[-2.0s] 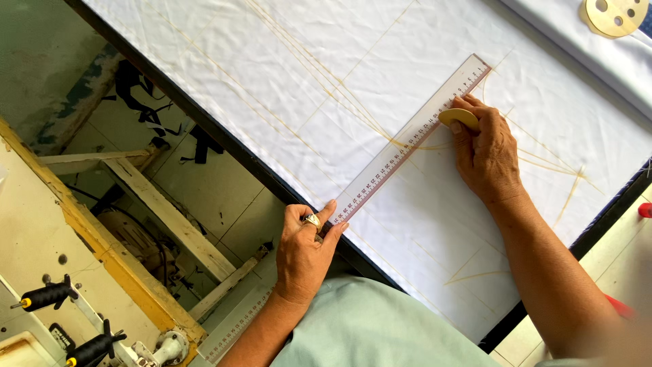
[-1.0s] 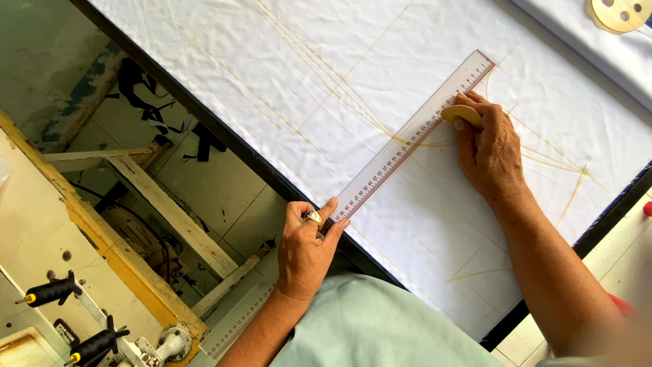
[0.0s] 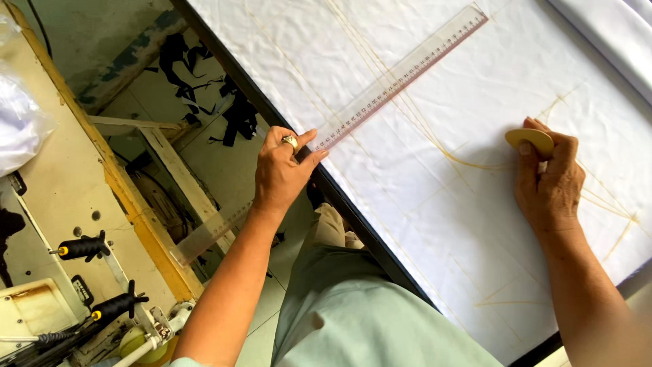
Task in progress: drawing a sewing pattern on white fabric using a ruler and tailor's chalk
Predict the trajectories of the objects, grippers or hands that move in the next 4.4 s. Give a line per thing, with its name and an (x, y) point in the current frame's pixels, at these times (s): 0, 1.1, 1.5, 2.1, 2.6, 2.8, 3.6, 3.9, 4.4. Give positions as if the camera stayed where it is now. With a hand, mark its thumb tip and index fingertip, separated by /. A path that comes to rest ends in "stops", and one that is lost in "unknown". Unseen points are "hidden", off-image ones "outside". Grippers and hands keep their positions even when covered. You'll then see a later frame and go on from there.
long clear plastic ruler: (331, 131) (331, 131) (332, 129) (328, 128) (304, 114) (259, 44) outside outside outside
yellow tailor's chalk: (530, 141) (539, 16) (513, 7) (505, 7) (566, 224) (460, 209) (407, 102) (538, 125) (590, 93)
left hand: (324, 156)/(312, 133) (326, 153)/(316, 133) (326, 153)/(315, 135) (321, 150)/(311, 127) (291, 134)/(283, 115) (253, 81)/(244, 66) outside outside outside
right hand: (528, 144)/(541, 132) (535, 21)/(543, 24) (507, 16)/(516, 21) (501, 14)/(514, 23) (553, 224)/(553, 227) (459, 217)/(462, 207) (400, 104)/(411, 101) (530, 129)/(540, 129) (585, 100)/(595, 93)

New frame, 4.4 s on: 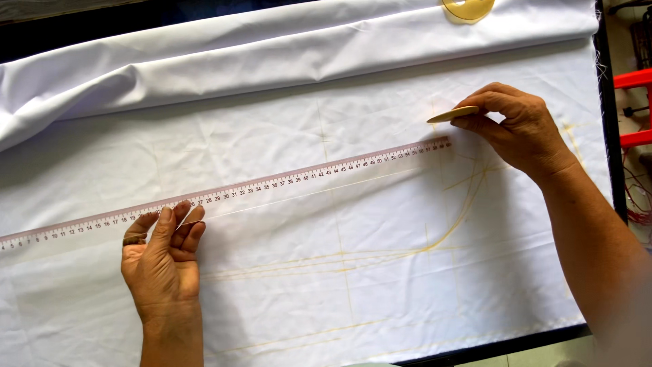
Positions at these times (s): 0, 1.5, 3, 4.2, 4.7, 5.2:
long clear plastic ruler: (232, 199) (216, 190) (178, 177) (134, 159) (114, 163) (93, 171)
yellow tailor's chalk: (453, 114) (431, 126) (371, 134) (318, 137) (281, 137) (232, 138)
left hand: (169, 211)/(154, 216) (162, 197)/(141, 208) (111, 179)/(88, 193) (61, 150)/(34, 164) (39, 159)/(12, 173) (16, 168)/outside
right hand: (457, 121)/(456, 111) (441, 129)/(435, 120) (375, 138)/(371, 133) (324, 142)/(318, 136) (283, 145)/(285, 138) (234, 144)/(233, 138)

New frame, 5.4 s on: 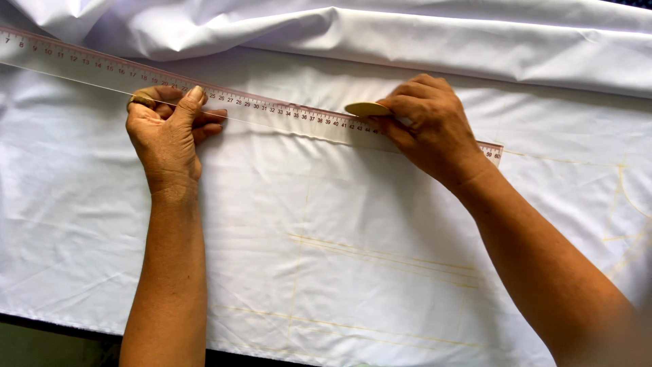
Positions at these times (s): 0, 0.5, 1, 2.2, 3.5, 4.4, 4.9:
long clear plastic ruler: (253, 110) (225, 135) (322, 258) outside (102, 71) (125, 66) (124, 67)
yellow tailor's chalk: (368, 109) (292, 194) outside outside (331, 269) (381, 117) (379, 118)
left hand: (198, 87)/(171, 96) (117, 97)/(89, 89) (327, 193)/(323, 175) (201, 302)/(200, 321) (183, 76)/(160, 59) stops
right hand: (373, 115)/(377, 111) (315, 195)/(317, 185) outside outside (326, 271)/(323, 286) (373, 117)/(375, 135) (371, 119)/(373, 136)

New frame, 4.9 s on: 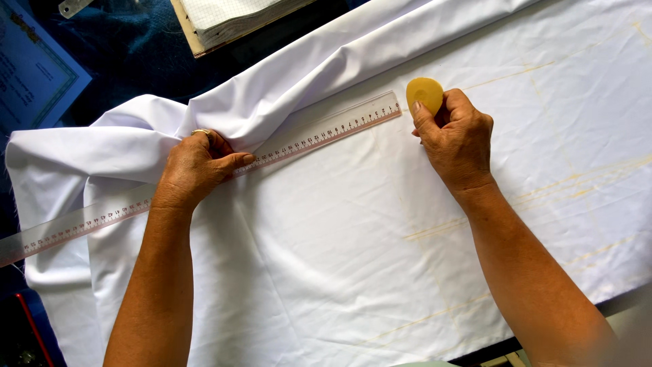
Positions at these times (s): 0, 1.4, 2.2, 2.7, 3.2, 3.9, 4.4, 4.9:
long clear plastic ruler: (222, 171) (226, 189) stops
yellow tailor's chalk: (424, 97) (435, 110) (416, 111) (420, 123) (423, 147) (420, 183) (421, 192) (459, 308)
left hand: (254, 159)/(232, 158) (359, 126)/(367, 118) (386, 124)/(394, 122) (381, 138)/(391, 142) (390, 164)/(394, 165) (388, 188)/(391, 191) (394, 205)/(397, 208) (376, 251)/(370, 201)
right hand: (418, 102)/(426, 114) (428, 113)/(440, 122) (414, 117)/(430, 124) (413, 132)/(426, 139) (412, 155)/(421, 161) (413, 191)/(427, 197) (412, 200)/(432, 205) (447, 308)/(452, 311)

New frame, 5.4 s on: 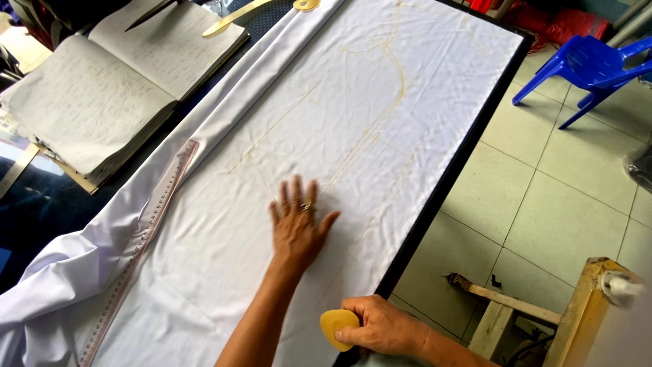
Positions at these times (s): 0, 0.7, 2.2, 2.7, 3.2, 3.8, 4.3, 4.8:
long clear plastic ruler: (143, 240) (143, 240) (209, 279) (454, 204) (415, 143) (426, 62) (484, 10) (470, 84)
yellow tailor's chalk: (339, 328) (374, 319) (384, 319) (513, 223) (571, 148) (563, 70) (505, 37) (502, 13)
left hand: (331, 212)/(307, 182) (261, 225)/(227, 205) (199, 319)/(180, 302) (426, 235)/(397, 215) (383, 172)/(372, 165) (397, 96)/(389, 96) (449, 79)/(437, 75) (455, 141)/(449, 151)
right hand: (339, 333)/(349, 334) (371, 323)/(375, 325) (381, 321)/(384, 320) (514, 225)/(496, 227) (575, 145)/(555, 147) (561, 69)/(550, 75) (507, 34)/(492, 44) (505, 12)/(489, 24)

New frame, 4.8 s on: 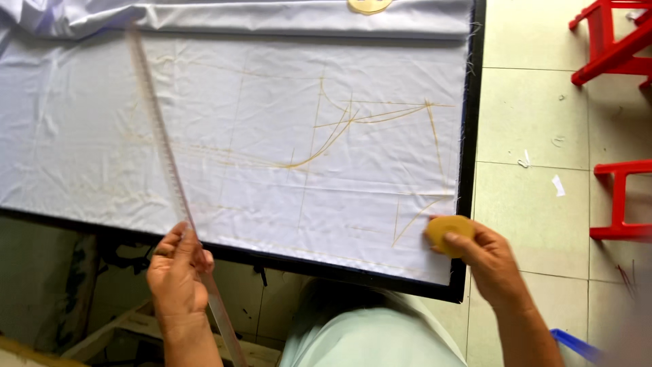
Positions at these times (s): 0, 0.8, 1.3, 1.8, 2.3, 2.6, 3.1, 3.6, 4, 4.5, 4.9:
long clear plastic ruler: (183, 209) (135, 211) (315, 263) (402, 266) (401, 264) (398, 263) (397, 269) (398, 270) (399, 266) (401, 267) (379, 283)
yellow tailor's chalk: (449, 234) (465, 226) (471, 165) (462, 184) (472, 230) (468, 254) (468, 242) (466, 237) (462, 106) (446, 97) (445, 100)
left hand: (192, 230)/(186, 229) (154, 230)/(151, 217) (313, 282)/(293, 271) (411, 259)/(392, 249) (409, 257)/(388, 247) (408, 257)/(387, 246) (408, 261)/(387, 248) (410, 263)/(387, 251) (413, 262)/(389, 248) (410, 266)/(386, 251) (386, 271)/(371, 273)
right hand: (445, 237)/(433, 225) (456, 226)/(451, 224) (467, 172)/(461, 168) (468, 193)/(462, 189) (475, 239)/(477, 239) (472, 262)/(477, 260) (471, 251)/(475, 251) (468, 245)/(469, 244) (464, 119)/(473, 123) (448, 104)/(450, 103) (453, 101)/(458, 101)

